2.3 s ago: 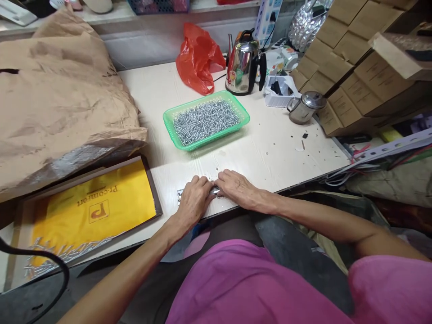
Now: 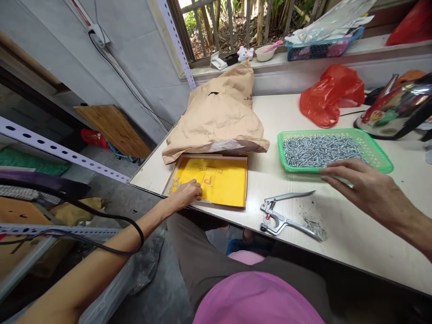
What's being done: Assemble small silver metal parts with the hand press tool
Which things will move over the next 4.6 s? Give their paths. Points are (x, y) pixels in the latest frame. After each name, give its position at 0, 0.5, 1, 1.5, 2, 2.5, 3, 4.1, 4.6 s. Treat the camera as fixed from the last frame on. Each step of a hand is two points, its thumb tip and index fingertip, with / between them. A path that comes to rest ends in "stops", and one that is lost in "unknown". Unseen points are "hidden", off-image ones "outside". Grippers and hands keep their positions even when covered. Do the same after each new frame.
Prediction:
silver hand press pliers: (282, 215) (282, 215) (285, 209) (285, 207) (284, 207) (285, 207) (283, 207) (298, 207) (291, 210)
small silver metal pin: hidden hidden (261, 206) (273, 211) (272, 212) (271, 214) (271, 214) hidden hidden
left hand: (202, 197)/(200, 200) (201, 191)/(199, 196) (264, 209)/(257, 206) (282, 214)/(269, 216) (280, 218)/(267, 220) (282, 219)/(267, 222) (278, 217)/(265, 222) (298, 219)/(304, 203) (302, 219)/(296, 214)
right hand: (326, 180)/(322, 172) (331, 202)/(324, 197) (305, 224)/(304, 222) (305, 222)/(306, 225) (305, 218)/(304, 221) (297, 223)/(295, 189) (294, 219)/(298, 197) (308, 221)/(311, 210) (304, 218)/(306, 219)

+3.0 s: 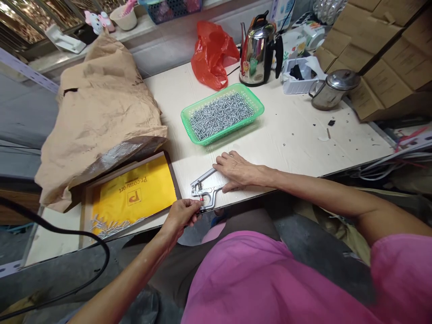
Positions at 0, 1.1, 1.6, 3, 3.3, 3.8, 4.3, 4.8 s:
silver hand press pliers: (211, 186) (222, 179) (219, 184) (207, 193) (203, 197) (205, 195) (209, 184) (213, 182)
small silver metal pin: (202, 201) hidden hidden (175, 198) (195, 118) hidden hidden hidden
small silver metal pin: hidden hidden hidden hidden hidden hidden (167, 210) (201, 197)
left hand: (206, 200)/(201, 210) (225, 189)/(225, 173) (227, 188)/(224, 185) (245, 218)/(240, 198) (130, 220)/(138, 215) (112, 231)/(117, 237) (162, 210)/(163, 213) (205, 195)/(201, 204)
right hand: (222, 191)/(219, 171) (231, 187)/(231, 177) (228, 186)/(231, 186) (178, 193)/(180, 196) (200, 123)/(198, 120) (218, 197)/(214, 193) (223, 187)/(226, 189) (226, 183)/(226, 186)

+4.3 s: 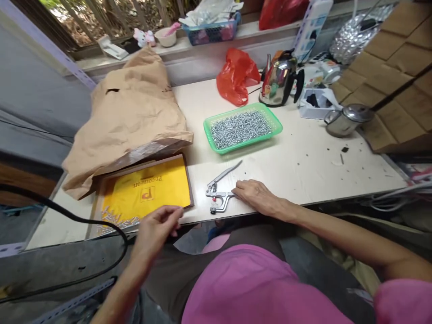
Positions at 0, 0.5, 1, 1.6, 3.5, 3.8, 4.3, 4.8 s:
silver hand press pliers: (224, 190) (227, 189) (229, 190) (229, 191) (228, 197) (223, 189) (222, 190) (219, 198)
small silver metal pin: (183, 210) (216, 202) (217, 204) (219, 205) hidden hidden hidden (205, 156)
left hand: (180, 209)/(178, 212) (220, 200)/(214, 208) (223, 204)/(213, 213) (226, 205)/(216, 214) (243, 202)/(239, 196) (239, 202)/(243, 194) (252, 223)/(248, 205) (220, 217)/(222, 207)
right hand: (237, 195)/(239, 198) (240, 192)/(240, 194) (240, 196)/(233, 170) (241, 197)/(235, 173) (245, 202)/(235, 194) (244, 178)/(244, 178) (218, 197)/(215, 199) (204, 159)/(206, 158)

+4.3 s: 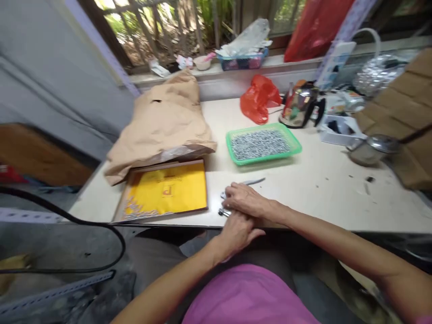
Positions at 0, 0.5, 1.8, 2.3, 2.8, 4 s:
silver hand press pliers: (238, 197) (237, 203) (236, 200) (239, 198) (248, 194) (249, 197)
small silver metal pin: hidden hidden hidden (227, 205) (243, 205) (243, 211)
left hand: (264, 235)/(261, 216) (234, 222)/(236, 214) (149, 205)/(148, 209) (231, 208)/(225, 207) (248, 206)/(240, 209) (249, 212)/(241, 221)
right hand: (233, 204)/(229, 205) (228, 164)/(229, 164) (246, 213)/(244, 210) (253, 203)/(252, 205) (262, 198)/(260, 199) (259, 205)/(250, 181)

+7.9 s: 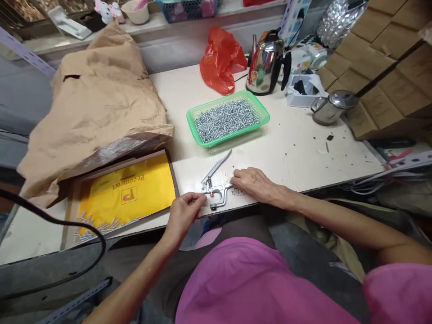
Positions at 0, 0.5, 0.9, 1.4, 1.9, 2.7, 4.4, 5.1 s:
silver hand press pliers: (220, 184) (223, 182) (225, 183) (224, 184) (230, 179) (230, 179) (218, 189) (221, 185)
small silver metal pin: (205, 194) (213, 198) (215, 200) (214, 202) hidden hidden hidden hidden
small silver metal pin: hidden hidden hidden hidden hidden hidden (143, 200) (211, 199)
left hand: (208, 196)/(205, 201) (217, 197)/(212, 205) (219, 200)/(214, 208) (217, 200)/(212, 211) (232, 188)/(233, 172) (233, 184)/(233, 178) (142, 200)/(139, 206) (215, 198)/(209, 208)
right hand: (235, 185)/(237, 187) (238, 184)/(236, 186) (236, 189)/(225, 163) (233, 188)/(233, 169) (243, 189)/(237, 173) (239, 184)/(239, 174) (233, 198)/(234, 195) (236, 185)/(239, 189)

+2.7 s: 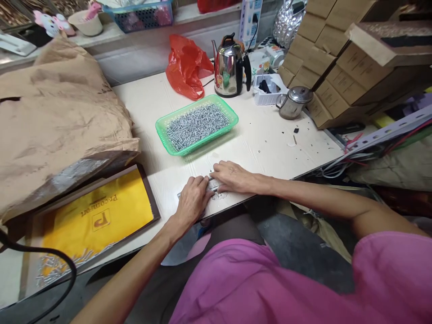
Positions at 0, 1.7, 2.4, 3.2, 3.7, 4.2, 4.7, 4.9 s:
silver hand press pliers: (207, 186) (195, 199) (199, 194) (199, 194) (200, 193) (207, 187) (207, 187) (198, 196)
small silver metal pin: hidden (115, 225) (190, 210) (191, 213) (192, 209) (190, 212) (188, 214) (187, 215)
left hand: (212, 191)/(211, 185) (112, 227)/(112, 233) (194, 209)/(189, 220) (196, 211)/(192, 221) (194, 207)/(192, 210) (210, 195)/(209, 178) (211, 192)/(212, 185) (218, 205)/(222, 193)
right hand: (218, 190)/(217, 180) (212, 206)/(213, 202) (214, 192)/(218, 195) (216, 197)/(202, 171) (215, 193)/(214, 180) (219, 194)/(213, 179) (216, 189)/(216, 182) (215, 183)/(215, 178)

